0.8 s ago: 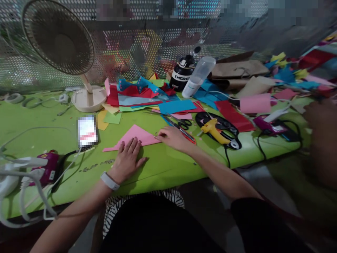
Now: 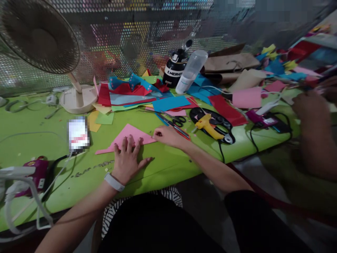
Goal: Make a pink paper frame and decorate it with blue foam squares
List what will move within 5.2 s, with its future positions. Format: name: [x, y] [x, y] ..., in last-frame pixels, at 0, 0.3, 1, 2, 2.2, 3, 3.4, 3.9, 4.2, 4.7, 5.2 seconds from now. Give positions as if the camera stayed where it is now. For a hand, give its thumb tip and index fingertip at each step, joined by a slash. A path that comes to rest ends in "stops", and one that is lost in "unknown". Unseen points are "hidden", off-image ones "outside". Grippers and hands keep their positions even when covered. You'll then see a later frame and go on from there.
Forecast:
folded pink paper triangle: [128, 134] [128, 133] [128, 133] [129, 139] [129, 140] [130, 139] [125, 139] [129, 140] stops
left hand: [151, 159]/[142, 138] [151, 159]/[142, 137] [145, 157]/[139, 139] [132, 171]/[116, 145] [133, 168]/[114, 145] [142, 168]/[128, 141] [137, 171]/[124, 143] [137, 172]/[123, 143] [137, 170]/[123, 144] [141, 147]/[136, 148] [133, 151]/[125, 153]
right hand: [153, 136]/[155, 140] [154, 135]/[157, 136] [138, 160]/[138, 138] [147, 161]/[148, 137] [148, 160]/[149, 138] [150, 160]/[150, 139] [128, 143]/[135, 145] [141, 150]/[153, 148] [159, 145]/[171, 144] [140, 151]/[150, 147] [138, 150]/[150, 147]

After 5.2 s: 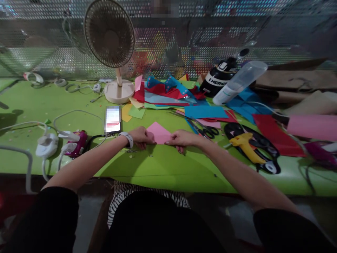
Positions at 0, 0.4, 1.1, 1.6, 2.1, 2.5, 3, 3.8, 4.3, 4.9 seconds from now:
folded pink paper triangle: [157, 134] [156, 134] [151, 134] [160, 125] [166, 124] [164, 129] [161, 132] [161, 128] [163, 131] [159, 136]
left hand: [157, 145]/[148, 144] [144, 146]/[136, 145] [142, 142]/[135, 144] [161, 124]/[157, 132] [160, 127]/[159, 129] [156, 125]/[155, 127] stops
right hand: [162, 145]/[174, 146] [162, 145]/[173, 146] [164, 145]/[166, 140] [162, 138]/[166, 141] [165, 144]/[153, 140] [163, 146]/[152, 145] [177, 135]/[164, 131] [166, 153]/[153, 142] [163, 150]/[153, 150] [170, 141]/[156, 139]

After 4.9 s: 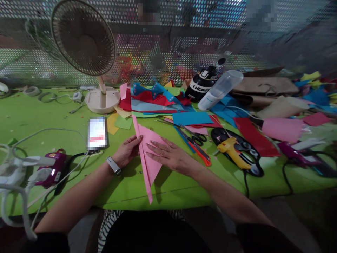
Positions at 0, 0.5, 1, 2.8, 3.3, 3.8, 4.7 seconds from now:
folded pink paper triangle: [150, 152] [153, 151] [154, 144] [158, 148] [157, 148] [159, 149] [150, 134]
left hand: [144, 138]/[144, 138] [150, 151]/[151, 135] [148, 147]/[148, 139] [157, 158]/[161, 158] [159, 156]/[158, 161] [158, 155]/[156, 161] [146, 142]/[149, 142]
right hand: [162, 156]/[147, 156] [169, 153]/[152, 150] [181, 138]/[170, 135] unknown

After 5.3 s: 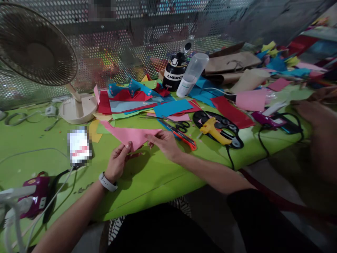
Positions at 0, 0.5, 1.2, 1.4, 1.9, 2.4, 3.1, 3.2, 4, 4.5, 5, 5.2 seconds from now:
folded pink paper triangle: [133, 137] [130, 135] [130, 136] [128, 135] [131, 139] [131, 142] [129, 140] [128, 140] [126, 143] [126, 144] [128, 140] [128, 138]
left hand: [130, 145]/[133, 148] [128, 144]/[132, 143] [129, 145]/[133, 145] [128, 144]/[131, 142] [134, 148]/[136, 145] [140, 151]/[136, 144] [137, 150]/[133, 141] [138, 150]/[134, 141] [137, 151]/[133, 142] [138, 152]/[133, 142] [137, 151]/[131, 140] [136, 150]/[128, 137]
right hand: [146, 139]/[148, 142] [154, 129]/[151, 135] [151, 130]/[151, 135] [161, 121]/[159, 125] [141, 144]/[144, 146] [139, 147]/[141, 149] [145, 138]/[146, 139] [142, 143]/[144, 144] [140, 148]/[141, 148] [140, 149]/[143, 149] [142, 146]/[149, 146] [143, 142]/[149, 144]

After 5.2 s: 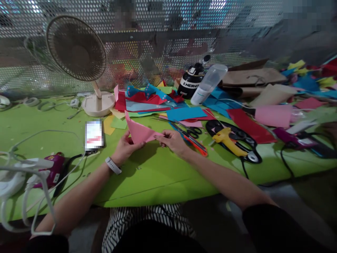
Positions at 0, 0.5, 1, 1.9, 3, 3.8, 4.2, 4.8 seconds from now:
folded pink paper triangle: [140, 132] [140, 130] [142, 136] [147, 132] stops
black-handled scissors: [188, 130] [188, 130] [188, 130] [188, 130] [196, 131] [171, 150] stops
left hand: [146, 144]/[140, 132] [143, 143]/[135, 128] [138, 136]/[137, 133] [143, 139]/[142, 139] [138, 134]/[137, 139] stops
right hand: [154, 138]/[159, 141] [157, 135]/[160, 139] [159, 136]/[158, 137] [163, 129]/[169, 138] [200, 139]/[202, 134] [171, 159]/[178, 158] stops

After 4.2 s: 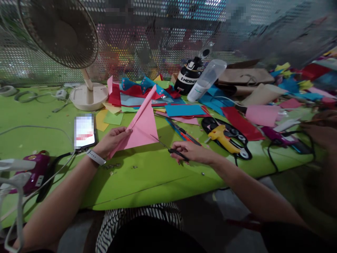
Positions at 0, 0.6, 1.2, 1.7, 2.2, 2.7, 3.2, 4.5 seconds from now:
folded pink paper triangle: [142, 129] [142, 130] [142, 129] [143, 131] [147, 134] stops
black-handled scissors: [168, 148] [169, 149] [168, 149] [164, 148] [164, 148] [162, 148] stops
left hand: [133, 131]/[133, 135] [133, 131]/[133, 135] [133, 131]/[133, 135] [135, 133]/[134, 137] [137, 134]/[136, 139] [138, 136]/[137, 141] stops
right hand: [168, 158]/[174, 156] [169, 157]/[175, 157] [169, 159]/[178, 157] [164, 157]/[172, 155] [163, 158]/[171, 155] [161, 158]/[169, 155] stops

